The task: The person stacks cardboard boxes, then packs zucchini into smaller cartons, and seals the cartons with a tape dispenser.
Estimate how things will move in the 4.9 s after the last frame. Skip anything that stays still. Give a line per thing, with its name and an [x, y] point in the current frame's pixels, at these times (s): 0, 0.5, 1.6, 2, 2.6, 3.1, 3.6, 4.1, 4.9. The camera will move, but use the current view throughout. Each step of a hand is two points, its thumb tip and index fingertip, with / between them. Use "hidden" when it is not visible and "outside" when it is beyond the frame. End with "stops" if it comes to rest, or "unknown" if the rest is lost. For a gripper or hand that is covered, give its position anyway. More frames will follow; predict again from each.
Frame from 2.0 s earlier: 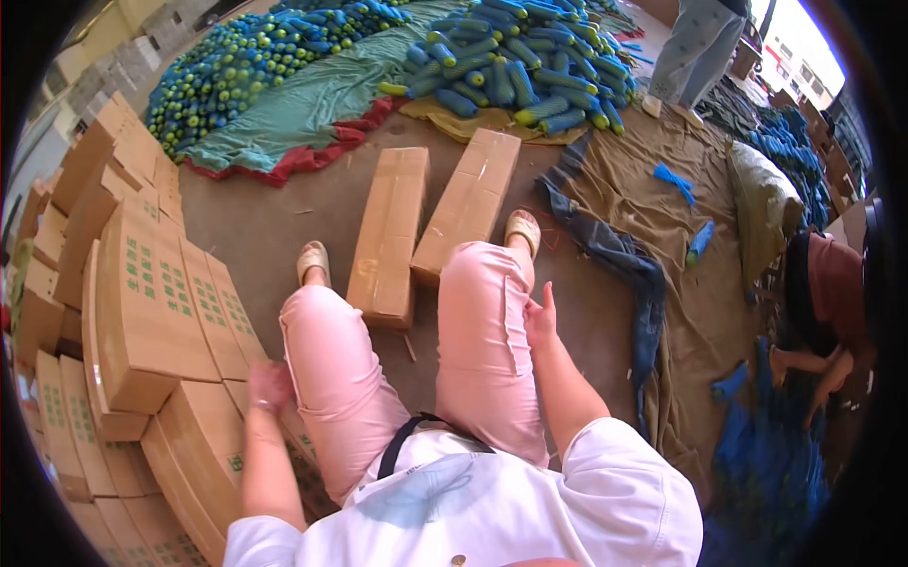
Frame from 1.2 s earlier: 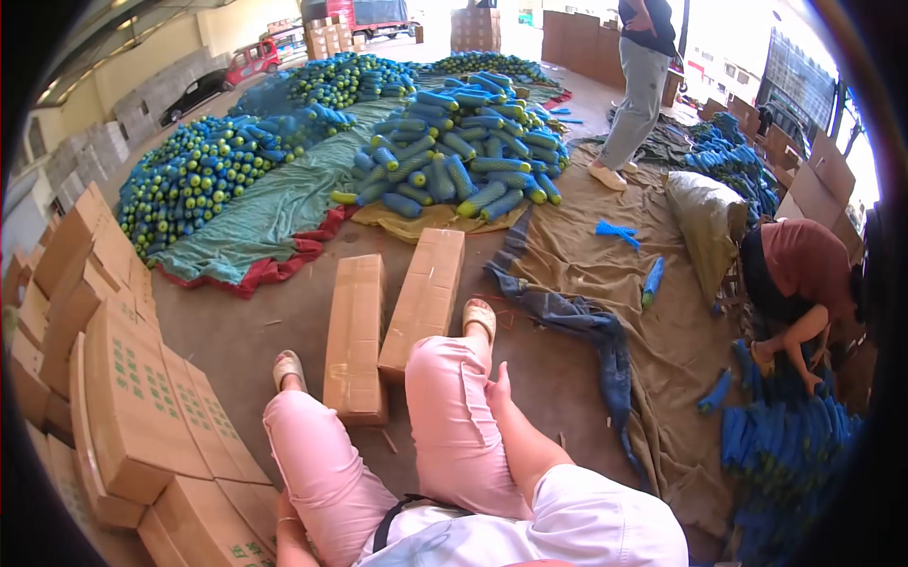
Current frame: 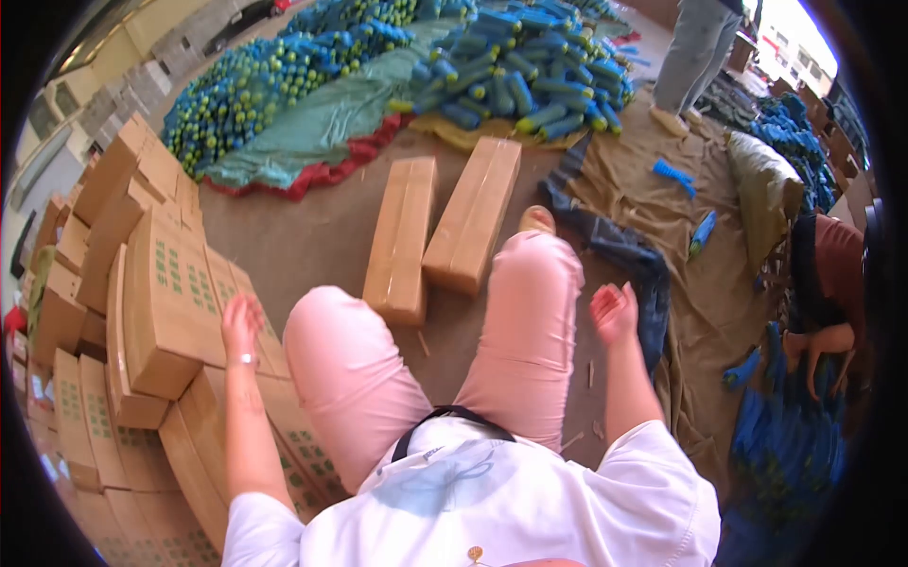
long sealed cardboard box: [474, 213] [474, 213] [461, 143] [246, 296] outside [181, 535] [191, 531] [185, 519] [148, 397]
left hand: [245, 302]/[246, 295] [450, 218]/[443, 209] [441, 116]/[418, 121] [147, 239]/[155, 194] outside/[197, 545] [151, 551]/[171, 539] [168, 551]/[188, 544] [164, 541]/[182, 536] [229, 326]/[218, 279]
right hand: [626, 282]/[611, 287] [550, 208]/[546, 217] [539, 115]/[518, 115] [311, 110]/[267, 125] outside/[182, 518] outside/[200, 518] outside/[208, 521] outside/[205, 513] [429, 209]/[435, 208]

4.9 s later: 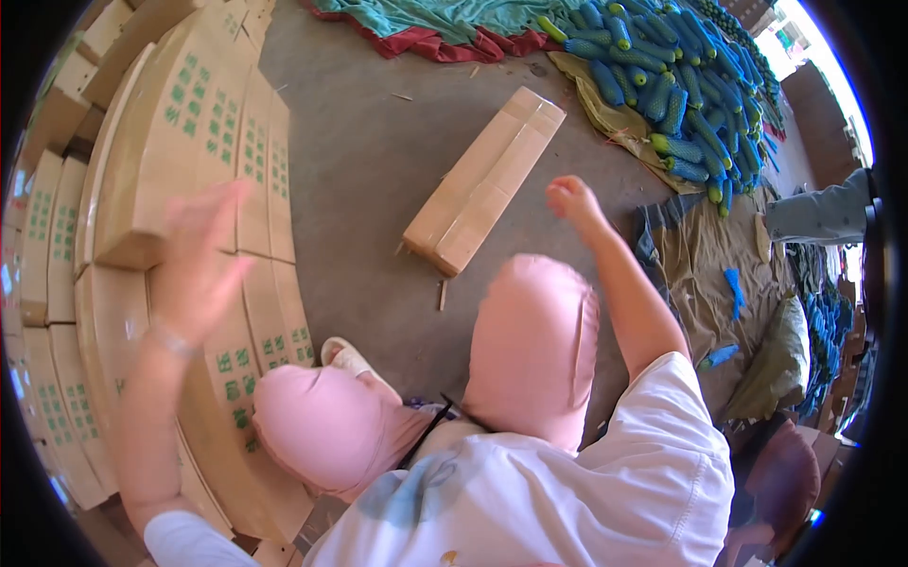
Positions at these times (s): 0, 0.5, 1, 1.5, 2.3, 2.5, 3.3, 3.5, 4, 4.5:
long sealed cardboard box: [484, 180] [501, 176] [535, 187] [346, 231] [177, 457] [185, 443] [209, 445] [209, 445] [202, 454] [193, 459]
left hand: [238, 258]/[242, 188] [477, 220]/[453, 178] [530, 193]/[490, 164] [135, 198]/[147, 138] [126, 468]/[116, 436] [140, 445]/[122, 416] [125, 514]/[107, 488] outside [240, 537]/[229, 515] [238, 532]/[226, 511]
right hand: [547, 186]/[549, 184] [517, 185]/[511, 189] [571, 193]/[551, 188] [641, 35]/outside [187, 460]/[195, 444] [194, 448]/[206, 425] [232, 460]/[216, 392] [225, 435]/[184, 360] [213, 393]/[202, 323] [204, 378]/[198, 310]

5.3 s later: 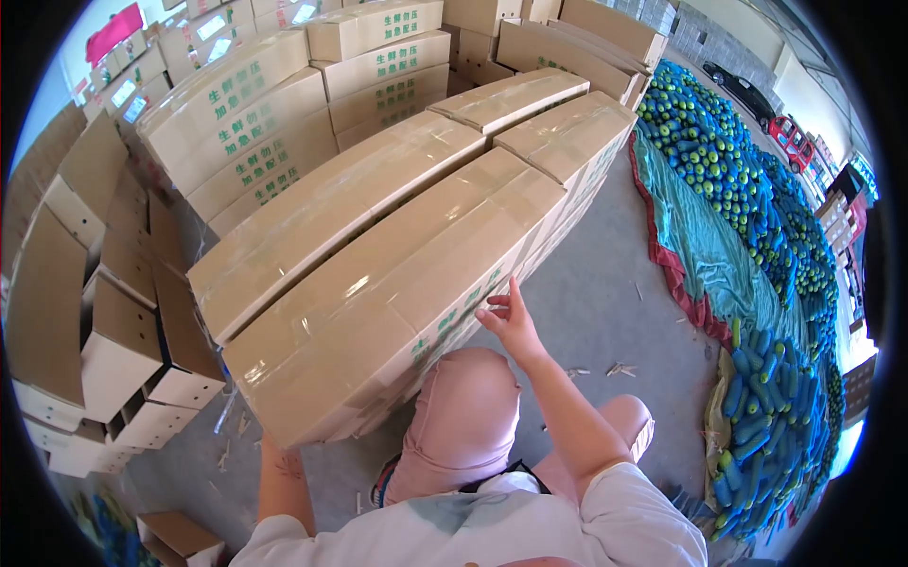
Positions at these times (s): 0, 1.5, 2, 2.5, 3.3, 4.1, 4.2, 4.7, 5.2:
long sealed cardboard box: [397, 298] [412, 269] stops
blue and orange tape dispenser: hidden [238, 348] [240, 356] [142, 324] [608, 441] [677, 374] [671, 368] [665, 377] [821, 415]
round blue and purple cushion stool: [388, 482] [388, 482] [388, 482] [388, 482] [388, 482] [436, 504] [442, 506] [471, 517] outside
left hand: [277, 367]/[296, 356] [265, 344]/[258, 346] [269, 371]/[258, 363] [198, 376]/[178, 351] [519, 478]/[563, 446] [424, 477]/[412, 462] [424, 481]/[410, 467] [414, 503]/[395, 490] [600, 514]/[565, 492]
right hand: [477, 312]/[514, 279] [713, 395]/[713, 390] [715, 434]/[721, 426] [695, 325]/[697, 309] [609, 428]/[606, 365] [682, 390]/[679, 380] [679, 387]/[675, 379] [654, 408]/[663, 396] [787, 450]/[788, 428]

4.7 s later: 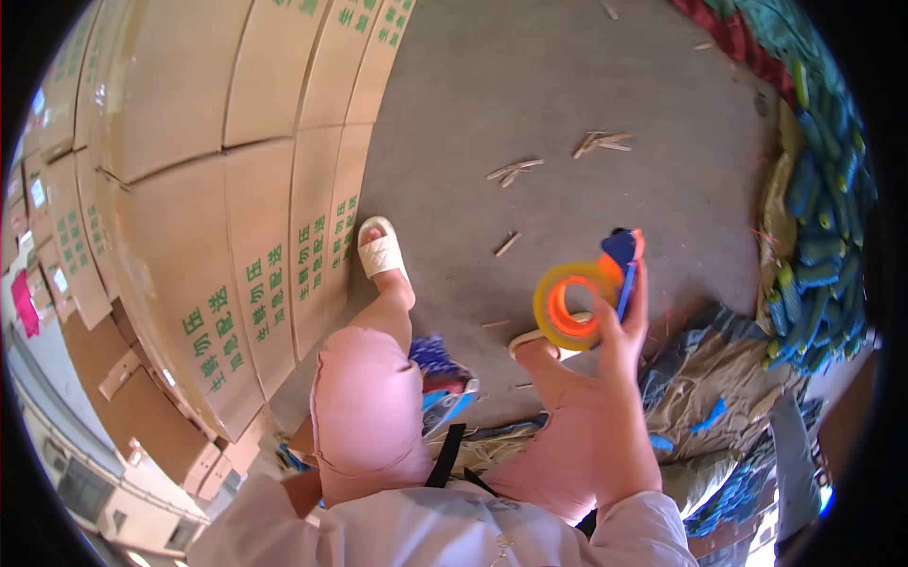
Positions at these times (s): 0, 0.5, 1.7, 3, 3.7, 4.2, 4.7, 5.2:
blue and orange tape dispenser: [589, 293] outside hidden hidden hidden hidden hidden hidden
round blue and purple cushion stool: [437, 383] [280, 544] outside hidden hidden hidden hidden hidden
left hand: [348, 419]/[340, 403] [328, 542]/[315, 515] [108, 91]/[144, 94] unknown
right hand: [599, 305]/[637, 263] outside/[741, 530] unknown

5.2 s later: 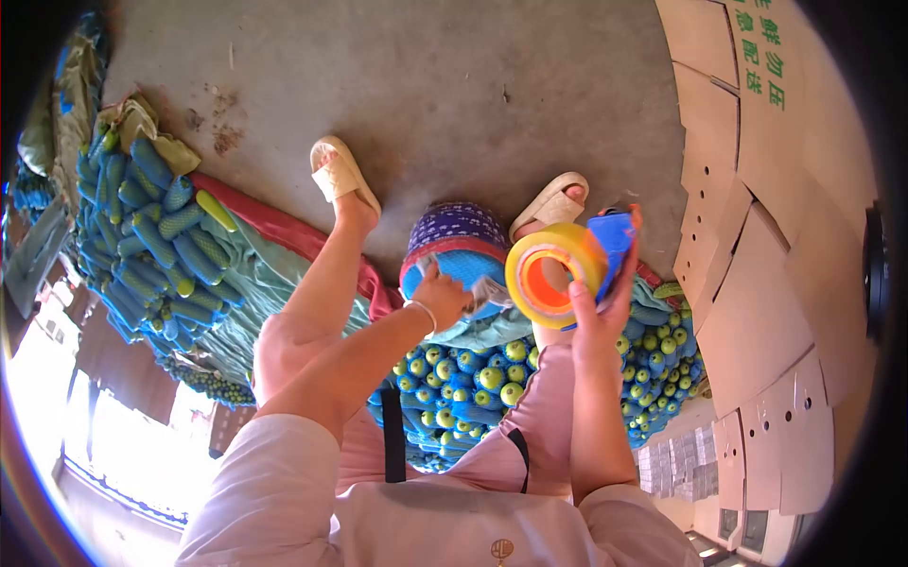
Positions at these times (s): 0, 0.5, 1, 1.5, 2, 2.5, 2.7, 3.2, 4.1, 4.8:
blue and orange tape dispenser: [570, 266] [593, 216] [590, 454] [584, 415] [559, 334] [571, 294] [526, 307] [551, 201] [488, 175] [584, 145]
round blue and purple cushion stool: [457, 259] [459, 290] hidden hidden hidden hidden hidden hidden [442, 263] [442, 263]
cardboard carton of zucchini: hidden hidden hidden hidden hidden hidden hidden [765, 171] [372, 102] [420, 142]
left hand: [458, 314]/[467, 305] [442, 292]/[457, 254] [527, 112]/[528, 102] [623, 242]/[647, 217] unknown
right hand: [572, 285]/[624, 237] [595, 252]/[665, 186] [577, 443]/[666, 482] [569, 404]/[636, 432] [552, 338]/[613, 324] [557, 302]/[610, 273] [533, 314]/[573, 287] [541, 210]/[567, 147] [483, 194]/[481, 147] [617, 167]/[582, 117]

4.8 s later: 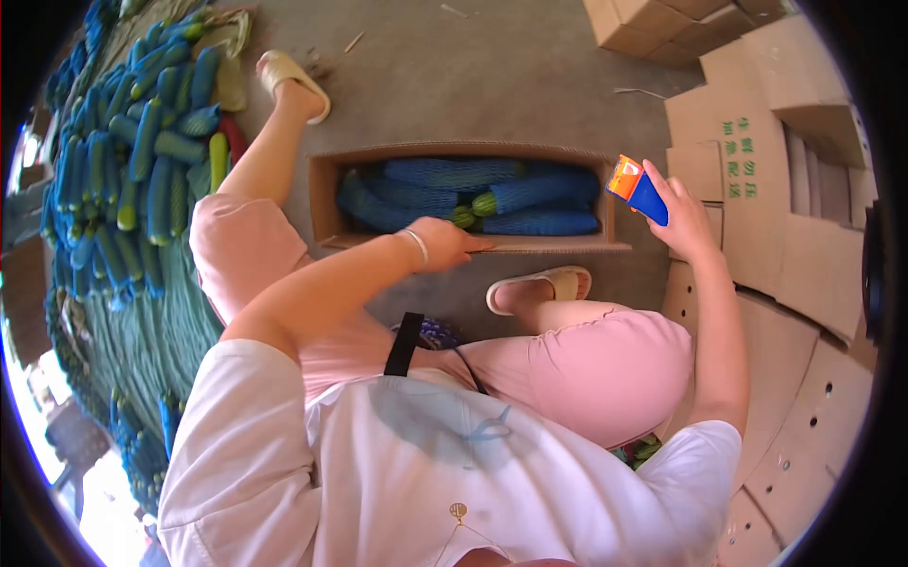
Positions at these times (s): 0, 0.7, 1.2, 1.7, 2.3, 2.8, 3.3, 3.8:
blue and orange tape dispenser: [640, 191] [565, 190] [584, 172] [533, 178] [511, 188] [426, 127] [440, 86] [406, 155]
cardboard carton of zucchini: [465, 198] [468, 208] [475, 194] [499, 182] [497, 185] [496, 188] [490, 183] [494, 171]
left hand: [459, 248]/[477, 235] [388, 254]/[370, 231] [391, 205]/[338, 153] [418, 179]/[368, 134] [388, 146]/[366, 137] [410, 185]/[396, 137] [404, 201]/[401, 139] [387, 173]/[384, 142]
right hand: [657, 218]/[648, 160] [593, 209]/[564, 175] [594, 205]/[589, 144] [524, 175]/[510, 130] [516, 206]/[499, 152] [432, 142]/[419, 97] [425, 76]/[436, 57] [429, 178]/[393, 139]

